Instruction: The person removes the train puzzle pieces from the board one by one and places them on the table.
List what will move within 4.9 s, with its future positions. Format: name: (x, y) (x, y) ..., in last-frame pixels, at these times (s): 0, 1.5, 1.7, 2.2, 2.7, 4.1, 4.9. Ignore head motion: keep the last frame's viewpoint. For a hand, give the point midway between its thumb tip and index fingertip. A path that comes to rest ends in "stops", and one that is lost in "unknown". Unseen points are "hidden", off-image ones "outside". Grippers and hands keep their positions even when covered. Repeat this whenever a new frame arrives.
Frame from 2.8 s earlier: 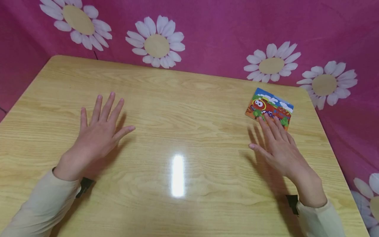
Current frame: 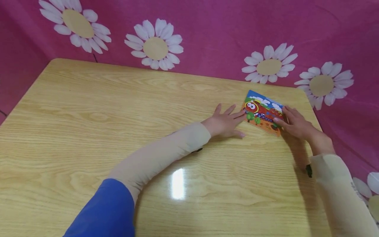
train puzzle board: (264, 113) (222, 128) (218, 131) (205, 137) (196, 143) (194, 146) (194, 146)
puzzle piece with cloud and red carriage roof: (277, 111) (237, 121) (231, 121) (219, 127) (210, 131) stops
puzzle piece with cloud and blue tab: (266, 105) (224, 116) (219, 118) (207, 124) (197, 129) stops
puzzle piece with sky and train chimney: (255, 99) (211, 113) (206, 115) (193, 122) (184, 127) (180, 128) (180, 128)
puzzle piece with carriage windows and treetop: (274, 118) (235, 131) (231, 133) (219, 139) (210, 143) (208, 147) (208, 147)
puzzle piece with red train body and wheels: (262, 113) (222, 128) (218, 131) (205, 137) (196, 143) stops
puzzle piece with train face: (252, 107) (209, 125) (204, 128) (191, 134) (182, 141) hidden hidden
orange puzzle piece with tree base: (272, 126) (235, 143) (231, 146) (218, 152) (210, 159) (208, 162) (208, 162)
left hand: (246, 125) (205, 152) (200, 156) unknown
right hand: (278, 113) (241, 126) (237, 127) (226, 133) unknown

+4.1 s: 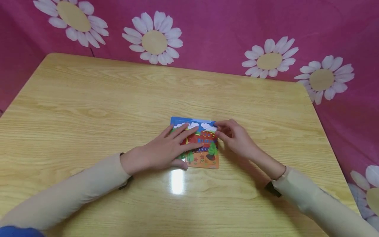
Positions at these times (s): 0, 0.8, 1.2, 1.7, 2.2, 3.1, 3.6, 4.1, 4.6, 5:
puzzle piece with cloud and red carriage roof: (208, 129) (208, 128) (208, 127) (250, 128) (281, 134) stops
right hand: (216, 128) (215, 125) (215, 125) (254, 124) (282, 130) (283, 126) (237, 120) (211, 120) (208, 119) (200, 123)

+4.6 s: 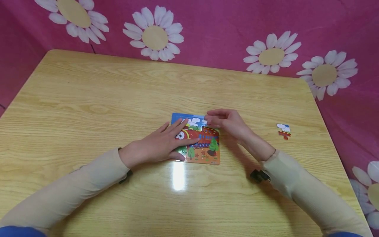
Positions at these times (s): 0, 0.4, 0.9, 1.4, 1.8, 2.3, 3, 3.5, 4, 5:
puzzle piece with cloud and blue tab: (195, 123) (196, 122) (200, 122) (238, 119) (260, 120) (265, 126) stops
right hand: (209, 116) (201, 120) (206, 118) (241, 116) (261, 118) (268, 123) (262, 118) (211, 116) (194, 117) (188, 117)

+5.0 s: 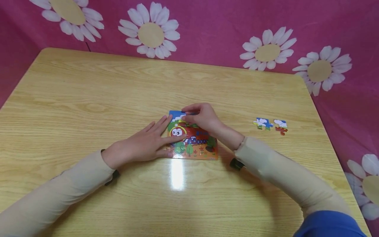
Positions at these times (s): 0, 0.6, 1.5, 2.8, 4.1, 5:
puzzle piece with sky and train chimney: (179, 118) (184, 119) (243, 119) stops
puzzle piece with carriage windows and treetop: (207, 136) (207, 136) (207, 136) (207, 136) (206, 134) (258, 137)
right hand: (185, 114) (192, 111) (246, 113) (216, 130) (215, 129) (262, 133)

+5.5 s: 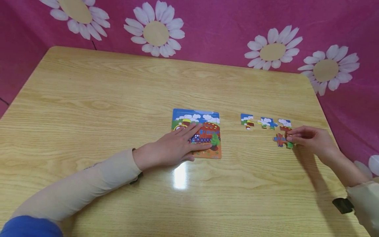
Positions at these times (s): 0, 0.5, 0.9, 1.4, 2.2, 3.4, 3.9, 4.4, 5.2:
puzzle piece with red train body and wheels: (197, 134) (197, 134) (197, 134) (197, 134) (197, 134) (212, 131) (253, 136) (269, 141) (270, 142)
right hand: (285, 136) (288, 138) (287, 131) (235, 122) (207, 123) (220, 122) (255, 128) (270, 134) (255, 131)

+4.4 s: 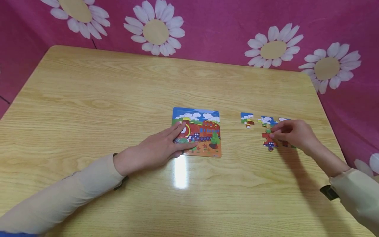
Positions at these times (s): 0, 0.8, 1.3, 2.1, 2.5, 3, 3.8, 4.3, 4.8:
puzzle piece with train face: (184, 130) (184, 130) (184, 130) (181, 130) (182, 129) (199, 128) (245, 135) (249, 137) (250, 137)
left hand: (190, 147) (190, 149) (182, 149) stops
right hand: (270, 133) (255, 129) (214, 121) (190, 122) (188, 125) (205, 122) (247, 130) (252, 132) (245, 132)

